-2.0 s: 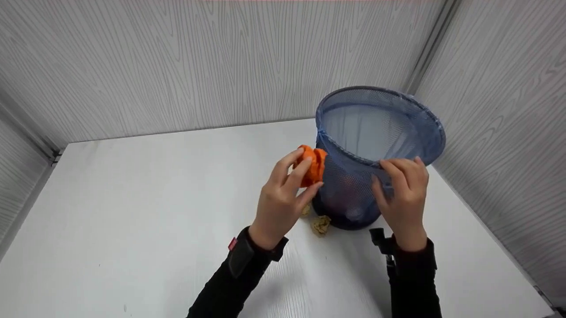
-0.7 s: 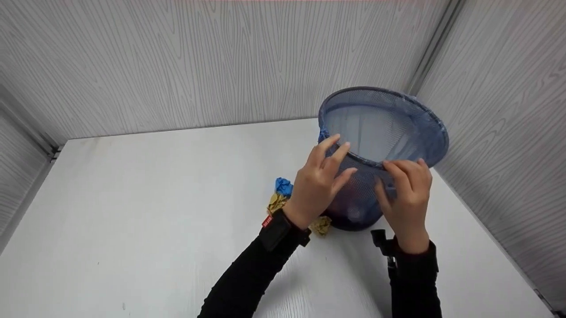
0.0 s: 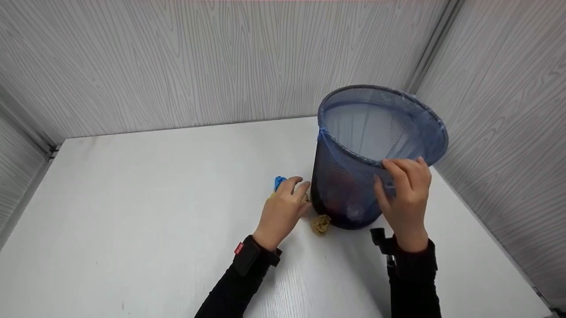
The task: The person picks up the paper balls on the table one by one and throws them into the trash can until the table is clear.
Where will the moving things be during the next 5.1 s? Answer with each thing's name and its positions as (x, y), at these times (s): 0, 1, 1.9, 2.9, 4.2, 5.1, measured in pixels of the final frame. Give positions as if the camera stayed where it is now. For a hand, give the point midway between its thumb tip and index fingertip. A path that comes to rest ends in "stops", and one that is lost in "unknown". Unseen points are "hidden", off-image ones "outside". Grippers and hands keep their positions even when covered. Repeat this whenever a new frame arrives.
yellow paper ball: hidden (288, 206) hidden hidden (284, 197) (335, 137)
left hand: (306, 190) (285, 209) (285, 216) (274, 210) (284, 192) (331, 143)

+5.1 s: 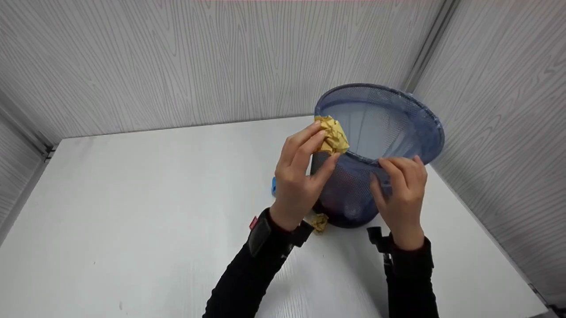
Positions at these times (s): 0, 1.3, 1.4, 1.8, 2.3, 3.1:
left hand: (328, 141) (322, 175) (321, 182) (318, 201) (320, 215) (318, 213)

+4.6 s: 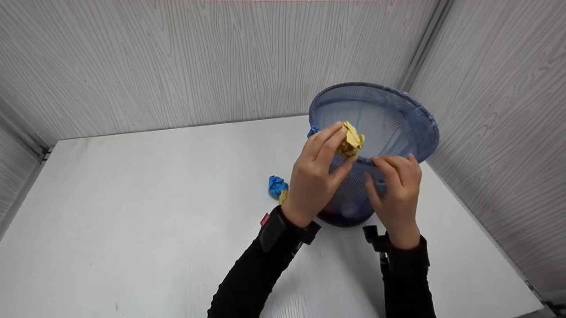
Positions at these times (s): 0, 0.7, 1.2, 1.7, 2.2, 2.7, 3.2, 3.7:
yellow paper ball: (284, 197) (284, 197) (284, 197) (284, 197) (284, 197) (297, 198) (299, 207) (296, 201)
left hand: (346, 141) (350, 135) (320, 157) (304, 179) (296, 190) (295, 199) (297, 207) (296, 200)

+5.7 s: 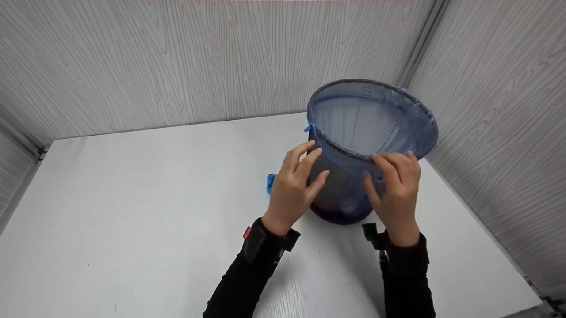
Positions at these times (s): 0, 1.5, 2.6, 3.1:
blue paper ball: (271, 183) (282, 187) (281, 191) (280, 173)
left hand: (320, 157) (283, 185) (279, 186) (280, 166)

